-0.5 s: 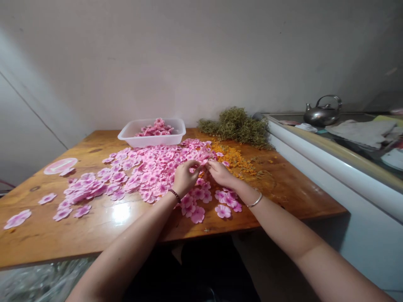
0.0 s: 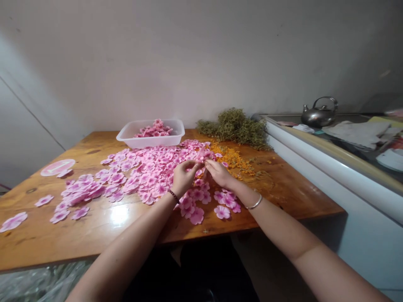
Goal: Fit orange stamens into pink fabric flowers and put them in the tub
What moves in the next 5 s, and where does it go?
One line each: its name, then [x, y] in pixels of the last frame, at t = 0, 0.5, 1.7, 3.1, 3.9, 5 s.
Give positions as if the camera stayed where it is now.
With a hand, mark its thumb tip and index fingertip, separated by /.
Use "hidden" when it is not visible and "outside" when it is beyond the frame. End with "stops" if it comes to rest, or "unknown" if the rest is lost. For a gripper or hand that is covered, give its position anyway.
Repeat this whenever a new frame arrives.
small green stem: hidden hidden hidden [216, 153] [208, 159] [217, 157]
left hand: [201, 164]/[200, 166] [201, 167]/[200, 168] [208, 173]/[204, 170] [204, 151]/[204, 152] [206, 169]/[206, 166] [178, 160]/[179, 161]
right hand: [201, 163]/[202, 172] [201, 168]/[202, 175] [213, 162]/[217, 165] [212, 156]/[213, 156] [206, 158]/[208, 166] [208, 163]/[219, 158]

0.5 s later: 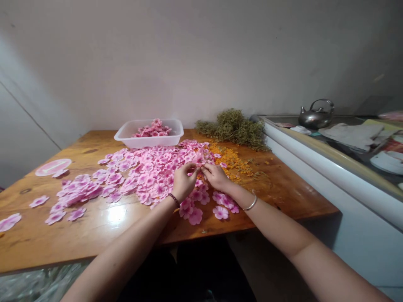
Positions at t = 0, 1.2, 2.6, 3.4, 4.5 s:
small green stem: hidden hidden [216, 155] [207, 161] [217, 158]
left hand: [201, 168]/[200, 169] [207, 174]/[203, 171] [204, 152]/[204, 153] [206, 170]/[206, 167] [177, 161]/[179, 162]
right hand: [200, 169]/[201, 176] [212, 163]/[216, 166] [212, 157]/[213, 157] [206, 159]/[207, 167] [208, 164]/[219, 160]

